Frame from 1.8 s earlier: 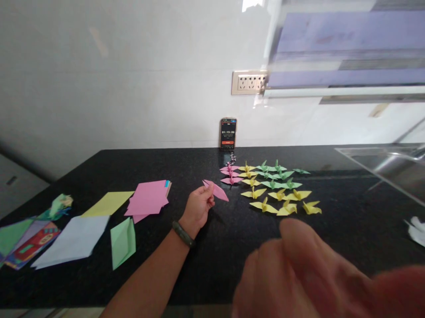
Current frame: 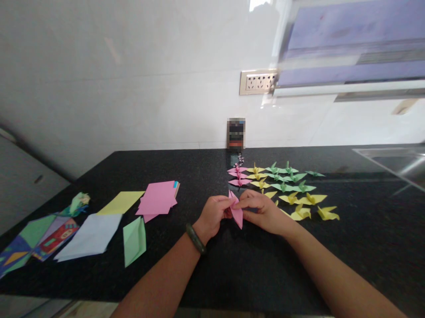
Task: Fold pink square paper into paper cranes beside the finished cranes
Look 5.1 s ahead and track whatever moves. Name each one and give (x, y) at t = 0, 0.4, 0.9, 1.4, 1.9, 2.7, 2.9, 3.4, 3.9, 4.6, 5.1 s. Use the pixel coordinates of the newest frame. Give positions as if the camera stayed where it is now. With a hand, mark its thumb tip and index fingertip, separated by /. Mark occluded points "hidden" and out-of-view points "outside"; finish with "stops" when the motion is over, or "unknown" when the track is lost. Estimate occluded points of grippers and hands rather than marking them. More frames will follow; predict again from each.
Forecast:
right hand: (240, 213)/(233, 211) (239, 202)/(244, 210) (239, 200)/(245, 206) (238, 201)/(244, 208) (238, 198)/(245, 206) (240, 202)/(242, 206) (240, 202)/(242, 209) (240, 203)/(242, 209) (239, 201)/(242, 208) (240, 205)/(240, 208) (239, 206)/(245, 212)

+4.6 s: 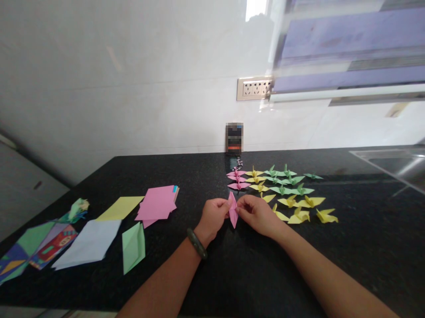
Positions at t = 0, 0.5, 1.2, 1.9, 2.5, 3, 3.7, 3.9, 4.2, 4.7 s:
partly folded pink paper crane: (233, 209) (234, 212) (233, 207) (235, 204) (235, 209) (237, 199) (237, 205) (237, 206) (238, 213) (238, 210)
left hand: (235, 200)/(234, 210) (235, 204)/(234, 215) (234, 199)/(237, 206) (239, 203)/(238, 210) (236, 203)/(234, 213) (226, 190)/(233, 207) (241, 207)/(239, 204) (239, 207)/(237, 204) (239, 209)/(236, 206) (238, 203)/(239, 205)
right hand: (239, 208)/(239, 212) (238, 210)/(244, 216) (237, 200)/(239, 206) (237, 204)/(239, 207) (235, 202)/(240, 209) (243, 202)/(238, 202) (238, 202)/(241, 204) (238, 205)/(239, 204) (240, 206)/(239, 205) (245, 205)/(236, 208)

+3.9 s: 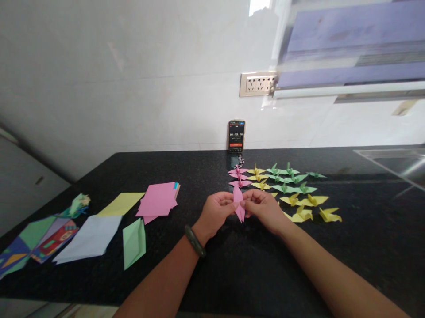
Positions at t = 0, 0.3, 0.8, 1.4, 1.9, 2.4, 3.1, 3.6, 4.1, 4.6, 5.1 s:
left hand: (241, 204)/(239, 202) (241, 207)/(237, 203) (240, 200)/(241, 202) (242, 202)/(241, 200) (241, 202)/(240, 202) (243, 202)/(242, 201) (239, 200)/(237, 208) (240, 199)/(239, 204) (232, 191)/(233, 200) (235, 195)/(234, 201) (235, 195)/(236, 202)
right hand: (240, 202)/(241, 202) (242, 204)/(241, 203) (247, 202)/(238, 205) (240, 202)/(240, 202) (241, 201)/(240, 202) (242, 201)/(242, 203) (240, 203)/(241, 207) (242, 195)/(243, 200) (237, 204)/(242, 212) (240, 200)/(241, 207) (239, 203)/(238, 206)

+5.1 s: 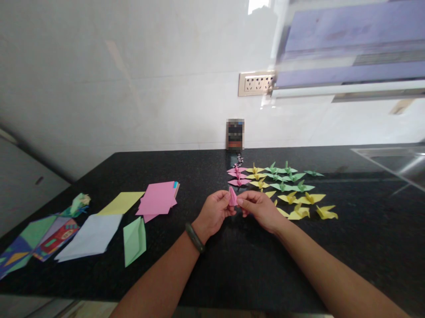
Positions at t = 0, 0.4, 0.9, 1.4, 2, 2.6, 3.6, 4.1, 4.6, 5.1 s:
left hand: (234, 194)/(234, 201) (235, 197)/(233, 191) (232, 199)/(234, 201) (232, 198)/(233, 200) (233, 198)/(234, 200) (234, 201)/(237, 201) (237, 197)/(238, 196) (239, 198)/(239, 198) (237, 200)/(238, 208) (246, 207)/(244, 220)
right hand: (237, 201)/(236, 205) (238, 198)/(240, 200) (240, 198)/(239, 199) (241, 196)/(238, 198) (240, 196)/(238, 196) (239, 198)/(238, 202) (238, 198)/(239, 200) (240, 196)/(240, 200) (238, 197)/(241, 201) (236, 203)/(239, 207)

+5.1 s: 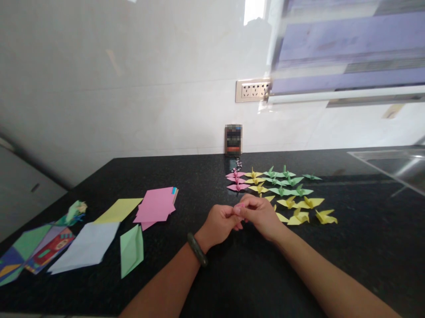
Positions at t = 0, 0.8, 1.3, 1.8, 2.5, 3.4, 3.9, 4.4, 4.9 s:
partly folded pink paper crane: (237, 209) (235, 201) (235, 199) (235, 198) (235, 199) (236, 203) stops
left hand: (245, 213)/(243, 226) (241, 208)/(239, 205) (239, 205)/(229, 199) (238, 205)/(226, 201) (239, 207)/(231, 202) (237, 207)/(224, 198) (234, 204)/(230, 200) (238, 206)/(235, 203) (238, 204)/(236, 203)
right hand: (235, 209)/(238, 213) (237, 202)/(239, 209) (238, 204)/(240, 203) (239, 201)/(240, 202) (239, 202)/(240, 202) (241, 207)/(237, 211) (242, 207)/(239, 212) (241, 202)/(239, 201) (239, 204)/(239, 207)

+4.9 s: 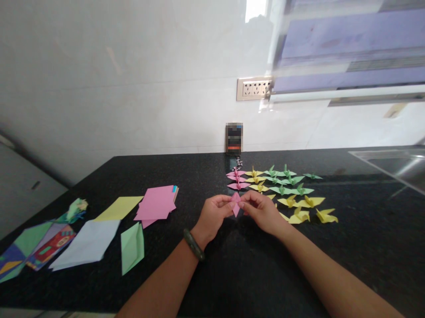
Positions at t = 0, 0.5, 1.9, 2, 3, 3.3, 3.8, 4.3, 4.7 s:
partly folded pink paper crane: (236, 204) (236, 204) (239, 200) (238, 196) (235, 203) (236, 204) (237, 206) (236, 203) (234, 203)
left hand: (239, 203)/(237, 202) (240, 204)/(239, 206) (234, 200)/(232, 198) (237, 202)/(239, 197) (238, 203)/(236, 210) (242, 208)/(239, 211) (242, 210)/(240, 214) (237, 209)/(240, 209) (237, 202)/(238, 209)
right hand: (240, 203)/(240, 206) (239, 202)/(239, 206) (240, 199)/(245, 207) (240, 200)/(242, 205) (241, 200)/(241, 203) (239, 207)/(236, 204) (241, 209)/(233, 209) (244, 210)/(232, 209) (243, 203)/(239, 207)

